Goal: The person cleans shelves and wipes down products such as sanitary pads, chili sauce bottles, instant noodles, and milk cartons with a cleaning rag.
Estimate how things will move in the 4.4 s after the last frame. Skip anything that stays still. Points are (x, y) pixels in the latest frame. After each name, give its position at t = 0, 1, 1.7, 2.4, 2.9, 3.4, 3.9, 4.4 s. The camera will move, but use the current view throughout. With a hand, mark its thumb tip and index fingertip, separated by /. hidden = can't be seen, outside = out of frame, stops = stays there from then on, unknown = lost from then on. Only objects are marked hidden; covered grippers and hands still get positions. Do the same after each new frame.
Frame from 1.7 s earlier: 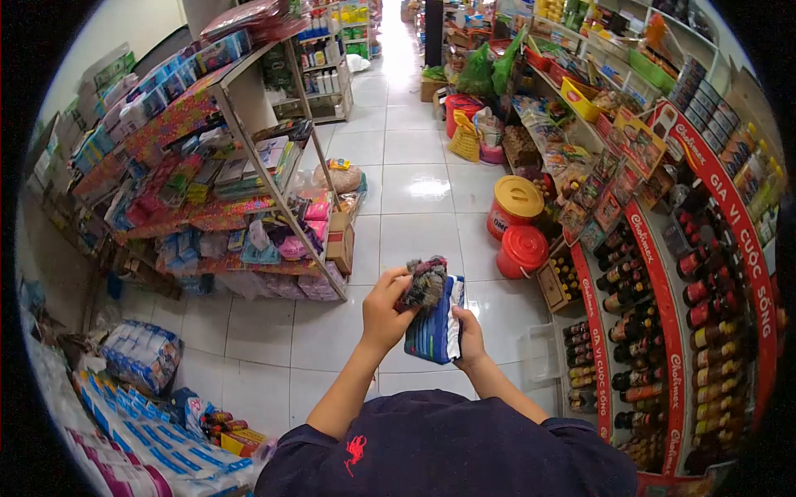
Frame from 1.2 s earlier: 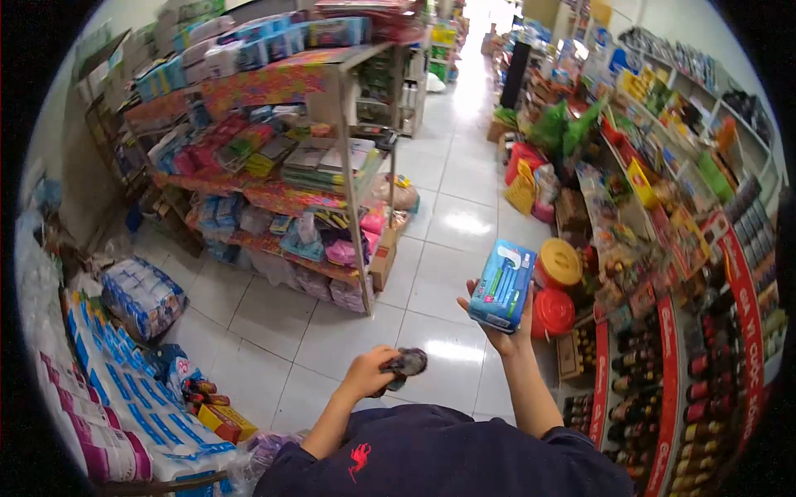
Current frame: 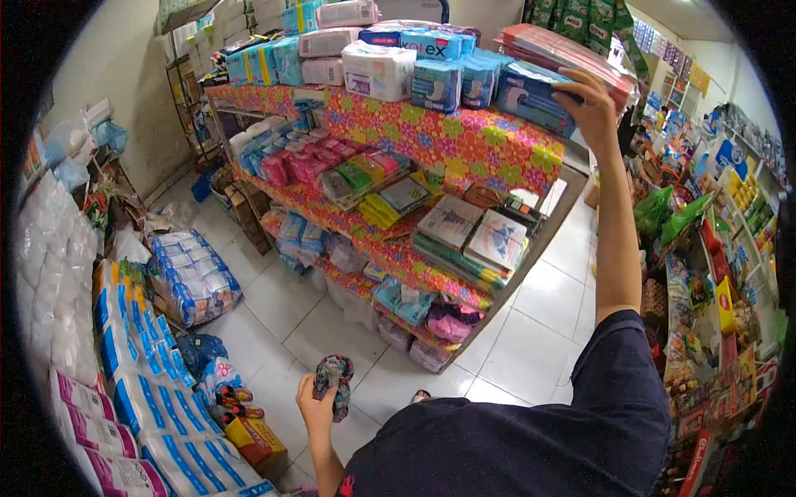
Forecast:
dark patterned cleaning rag: (333, 379) (460, 298) (453, 337) (460, 342) (549, 369) (539, 383) (490, 394) (550, 406)
small light blue Kotex pad pack: (437, 84) (437, 84) (423, 80) (443, 317) (511, 380) (501, 377) (476, 363) (468, 360)
left hand: (335, 387)/(322, 378) (392, 162)/(399, 139) (443, 87)/(428, 67) (445, 314)/(461, 301) (520, 359)/(531, 359) (522, 366)/(534, 358) (486, 331)/(521, 339) (475, 335)/(504, 341)
right hand: (556, 96)/(557, 80) (457, 312)/(468, 282) (445, 350)/(465, 324) (453, 344)/(469, 326) (548, 371)/(564, 361) (540, 384)/(550, 371) (482, 394)/(493, 370) (590, 385)/(573, 377)

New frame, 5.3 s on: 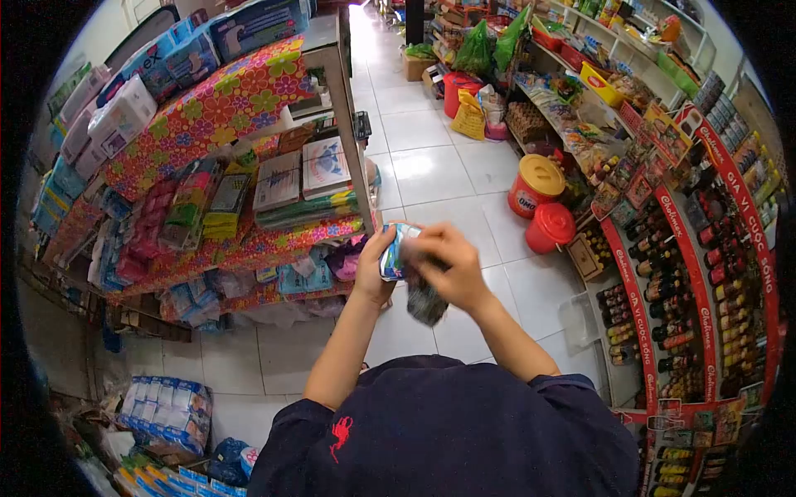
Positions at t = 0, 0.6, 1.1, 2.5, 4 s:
dark patterned cleaning rag: (425, 292) (425, 288) (438, 277) (448, 282) (432, 276)
small light blue Kotex pad pack: (398, 252) (397, 257) (404, 256) (396, 243) (417, 234)
left hand: (389, 226)/(409, 224) (394, 230)/(412, 230) (385, 227)/(411, 227) (414, 266)/(383, 209) (386, 226)/(420, 227)
right hand: (420, 258)/(414, 241) (419, 263)/(409, 243) (440, 253)/(435, 235) (453, 255)/(456, 236) (430, 253)/(436, 240)

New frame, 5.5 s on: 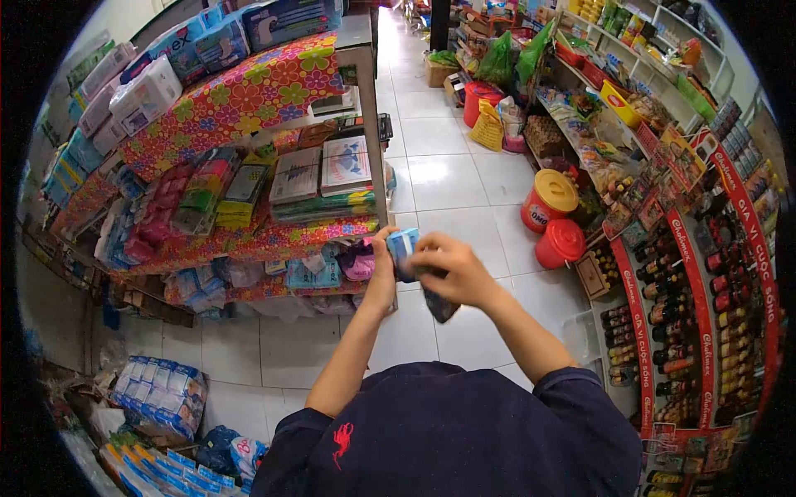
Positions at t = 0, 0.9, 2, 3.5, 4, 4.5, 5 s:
dark patterned cleaning rag: (437, 293) (438, 286) (449, 291) (450, 307) (323, 308) (241, 378) (213, 391)
small light blue Kotex pad pack: (402, 252) (406, 267) (422, 258) (206, 59) stops
white and purple sanitary pad pack: (147, 96) (147, 96) (147, 96) (147, 96) (147, 96) (147, 96) (132, 106)
left hand: (368, 239)/(398, 229) (402, 246)/(410, 240) (417, 235)/(429, 236) (225, 107)/(203, 89) (321, 308)/(286, 278) (244, 382)/(208, 371) (215, 394)/(188, 394)
right hand: (425, 276)/(414, 262) (439, 260)/(444, 245) (449, 270)/(445, 254) (447, 290)/(446, 272) (310, 282)/(301, 260) (138, 165)/(119, 151) (138, 114)/(120, 85)

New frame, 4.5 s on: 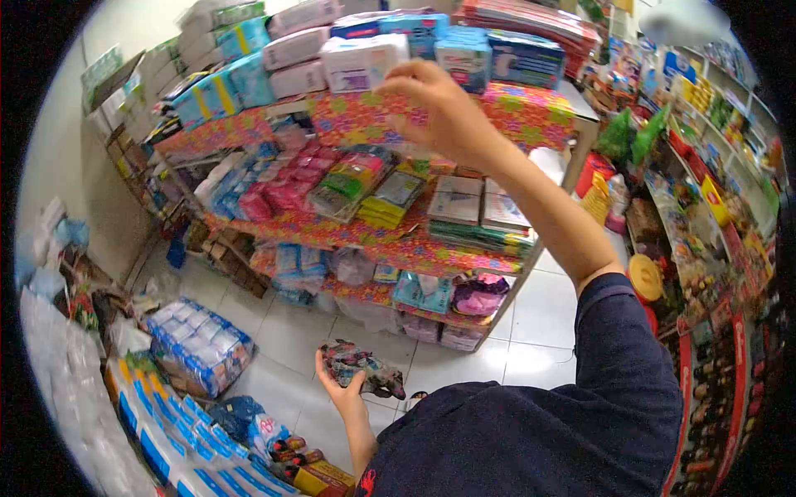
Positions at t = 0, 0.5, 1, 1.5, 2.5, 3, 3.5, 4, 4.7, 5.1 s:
dark patterned cleaning rag: (361, 369) (317, 372) (367, 355) (517, 297) (606, 346) (619, 341) (636, 351) (615, 349) (609, 355) (614, 360)
white and purple sanitary pad pack: (363, 62) (346, 64) (384, 189) (539, 319) (606, 349) (612, 339) (627, 334) (619, 335) (612, 335) (616, 328)
left hand: (364, 373)/(322, 350) (321, 375)/(283, 365) (350, 344)/(326, 326) (519, 311)/(511, 280) (613, 333)/(623, 315) (617, 345)/(625, 325) (631, 360)/(638, 343) (619, 341)/(625, 324) (606, 354)/(610, 338) (608, 364)/(616, 349)
right hand: (392, 123)/(378, 97) (365, 75)/(355, 35) (420, 217)/(400, 147) (569, 315)/(551, 302) (627, 341)/(610, 338) (632, 335)/(617, 329) (647, 335)/(632, 329) (643, 333)/(627, 328) (637, 330)/(620, 326) (638, 326)/(622, 322)

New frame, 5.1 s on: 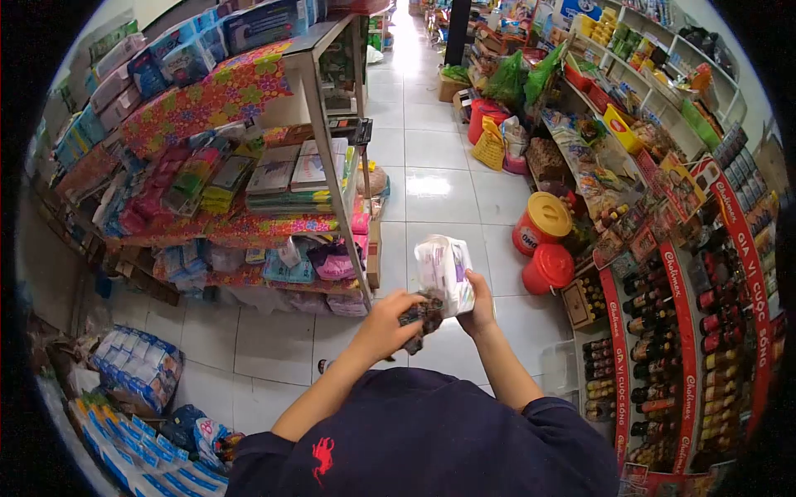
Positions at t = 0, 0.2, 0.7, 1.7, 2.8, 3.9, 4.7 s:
dark patterned cleaning rag: (422, 317) (389, 298) (403, 306) (398, 340) (479, 283) (398, 291) (395, 269)
white and purple sanitary pad pack: (445, 276) (424, 296) (418, 283) (420, 297) (494, 298) (447, 287) (394, 310)
left hand: (414, 323)/(422, 303) (382, 286)/(384, 263) (399, 312)/(398, 291) (404, 313)/(388, 284) (481, 293)/(481, 268) (401, 277)/(392, 251) (385, 306)/(368, 266)
right hand: (470, 271)/(447, 268) (441, 284)/(420, 284) (434, 276)/(419, 276) (426, 307)/(439, 280) (489, 309)/(504, 272) (457, 295)/(460, 265) (405, 285)/(386, 289)

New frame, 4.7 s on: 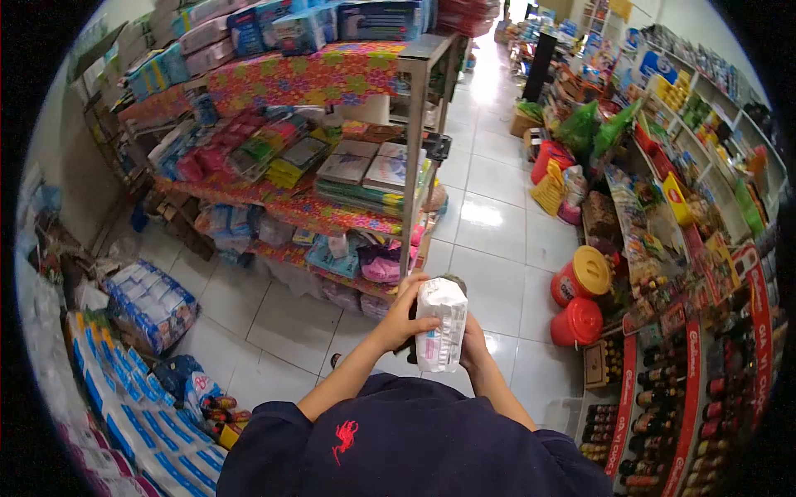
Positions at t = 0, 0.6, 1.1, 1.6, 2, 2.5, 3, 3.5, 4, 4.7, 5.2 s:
dark patterned cleaning rag: (453, 286) (401, 338) (400, 296) (384, 300) (367, 298) (454, 338) (582, 428) (643, 437) (666, 439) hidden outside
white and purple sanitary pad pack: (440, 324) (369, 284) (227, 89) (243, 38) (248, 37) hidden hidden hidden hidden hidden hidden
left hand: (436, 318)/(428, 277) (364, 280)/(351, 247) (238, 107)/(211, 70) (245, 49)/(251, 17) (242, 45)/(231, 24) (433, 344)/(452, 313) (596, 396)/(597, 395) (643, 407)/(649, 398) (666, 433)/(670, 432) (689, 432)/(700, 424) (692, 400)/(703, 389)
right hand: (456, 304)/(437, 303) (407, 327)/(401, 315) (414, 298)/(411, 283) (395, 302)/(398, 290) (372, 300)/(378, 291) (463, 357)/(473, 339) (562, 458)/(566, 461) (640, 443)/(646, 437) (667, 455)/(667, 449) unknown

